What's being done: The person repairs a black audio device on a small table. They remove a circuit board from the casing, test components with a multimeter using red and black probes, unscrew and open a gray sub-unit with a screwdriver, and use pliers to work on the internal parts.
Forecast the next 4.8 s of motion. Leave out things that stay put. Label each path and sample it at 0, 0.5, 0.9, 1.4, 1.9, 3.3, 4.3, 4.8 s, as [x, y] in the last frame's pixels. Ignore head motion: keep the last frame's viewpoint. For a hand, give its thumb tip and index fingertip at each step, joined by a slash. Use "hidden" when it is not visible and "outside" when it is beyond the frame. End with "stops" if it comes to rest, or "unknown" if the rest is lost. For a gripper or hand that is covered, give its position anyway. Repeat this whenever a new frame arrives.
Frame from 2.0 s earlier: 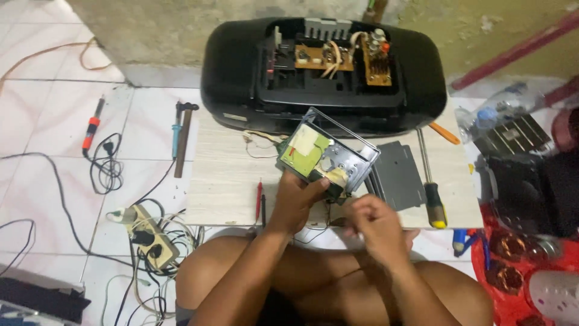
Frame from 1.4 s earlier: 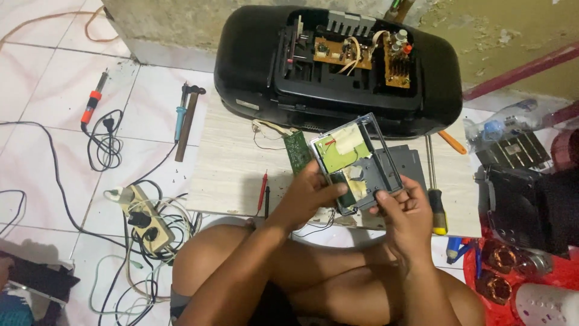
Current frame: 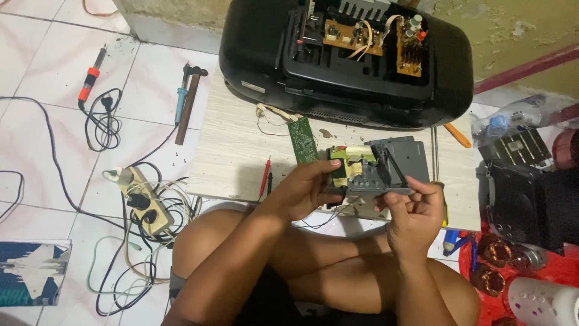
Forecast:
gray plastic sub-unit with green battery: [366, 172] [362, 168] [360, 159] [361, 158] [359, 155] [361, 157] [328, 142] [344, 139]
left hand: [336, 161]/[344, 170] [336, 168]/[345, 165] [353, 183]/[341, 155] [357, 190]/[344, 159] [352, 191]/[343, 164] [369, 190]/[348, 167] [334, 176]/[322, 142] [338, 176]/[328, 150]
right hand: [389, 193]/[409, 180] [396, 195]/[410, 183] [370, 194]/[384, 184] [363, 191]/[370, 192] [356, 194]/[362, 197] [370, 188]/[375, 193] [464, 220]/[471, 217] [494, 199]/[499, 196]

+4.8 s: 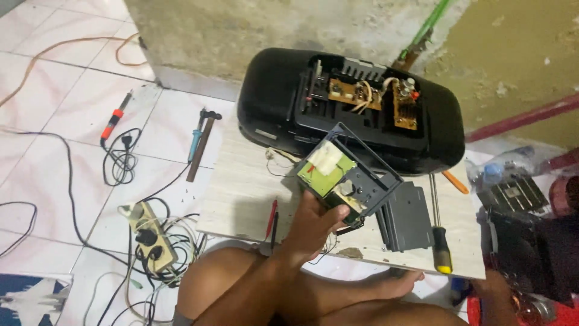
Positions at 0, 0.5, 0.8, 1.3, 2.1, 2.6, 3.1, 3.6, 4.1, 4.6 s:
gray plastic sub-unit with green battery: [348, 177] [330, 173] [324, 177] [331, 173] [349, 176] [401, 158] [371, 148] [372, 151] [373, 152] [376, 158]
red utility knife: hidden [552, 221] [563, 201] [386, 231] [386, 225] [432, 235] [432, 232] [411, 220] [407, 216] [406, 218]
left hand: [345, 211]/[335, 187] [332, 211]/[324, 186] [329, 217]/[322, 188] [335, 208]/[326, 179] [353, 211]/[342, 187] [390, 207]/[380, 175] [370, 190]/[361, 162] [369, 197]/[364, 170] [369, 198]/[360, 177] [371, 203]/[363, 185]
right hand: [511, 233]/[517, 230] [535, 236]/[536, 228] [573, 210]/[563, 181] [380, 246]/[384, 221] [386, 236]/[384, 216] [423, 252]/[432, 223] [430, 256]/[432, 226] [415, 243]/[407, 212] [417, 243]/[405, 210] [419, 246]/[410, 216]

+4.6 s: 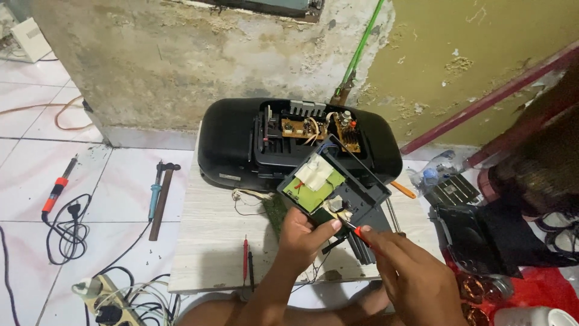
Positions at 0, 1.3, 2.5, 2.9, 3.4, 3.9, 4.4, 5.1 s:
red utility knife: [364, 236] [380, 246] [376, 246] [381, 253] [376, 244] [382, 249] [381, 255] [380, 244]
left hand: [332, 228]/[324, 213] [340, 232]/[341, 215] [337, 229]/[337, 214] [334, 229]/[333, 209] [336, 229]/[335, 209] [340, 231]/[336, 209] [341, 232]/[336, 212] [343, 231]/[340, 216]
right hand: [377, 259]/[366, 234] [389, 271]/[380, 239] [384, 268]/[375, 240] [392, 279]/[380, 245] [387, 265]/[377, 240] [387, 269]/[380, 240] [390, 277]/[380, 246] [394, 267]/[386, 248]

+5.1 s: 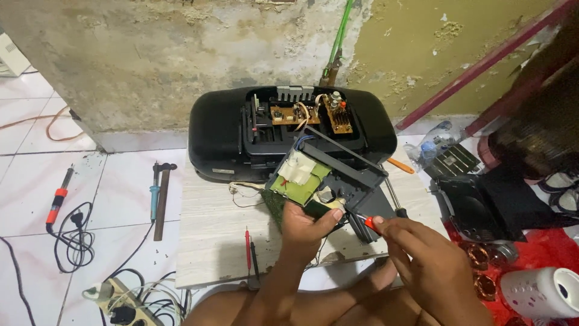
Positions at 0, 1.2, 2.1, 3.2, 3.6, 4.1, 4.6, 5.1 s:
gray plastic sub-unit with green battery: [326, 177] [332, 177] [336, 176] stops
red utility knife: [375, 223] [375, 224] [387, 233] [375, 228] [386, 231] [376, 230] [372, 225] [381, 233]
left hand: [336, 214]/[332, 198] [340, 216]/[332, 197] [342, 217]/[336, 194] stops
right hand: [391, 245]/[381, 227] [393, 251]/[381, 228] [398, 258]/[390, 231] [393, 251]/[384, 231] [402, 257]/[392, 233] [392, 258]/[384, 230] stops

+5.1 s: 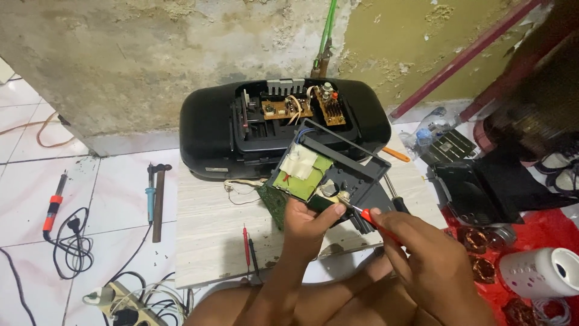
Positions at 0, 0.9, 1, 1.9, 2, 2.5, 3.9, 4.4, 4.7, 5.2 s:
red utility knife: [375, 223] [369, 214] [372, 217] [373, 222] [367, 215] [385, 222] [369, 214] [388, 222] [370, 215] [388, 220]
right hand: [386, 243]/[376, 218] [388, 238]/[378, 214] [386, 238]/[378, 214] [386, 243]/[376, 218] [386, 239]/[375, 217] [393, 243]/[382, 212] [390, 234]/[377, 214] [397, 245]/[387, 215] [392, 236]/[377, 218] [397, 240]/[387, 212]

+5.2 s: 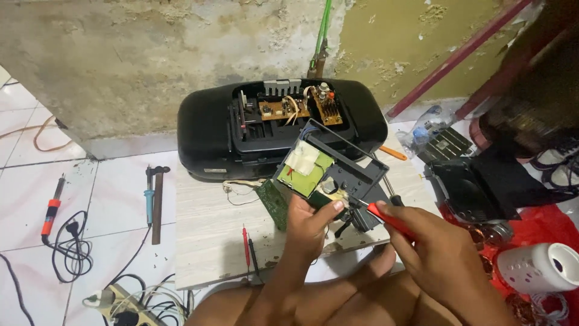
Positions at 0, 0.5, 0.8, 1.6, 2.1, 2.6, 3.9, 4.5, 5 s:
red utility knife: [385, 218] [370, 218] [363, 211] [374, 216] [364, 212] [373, 210] [368, 213] [381, 226] [403, 225]
right hand: [395, 238]/[384, 210] [384, 239]/[370, 211] [384, 232]/[369, 212] [391, 238]/[377, 214] [385, 231]/[373, 215] [393, 234]/[381, 213] [386, 241]/[377, 216] [378, 238]/[383, 216] [378, 230]/[384, 205]

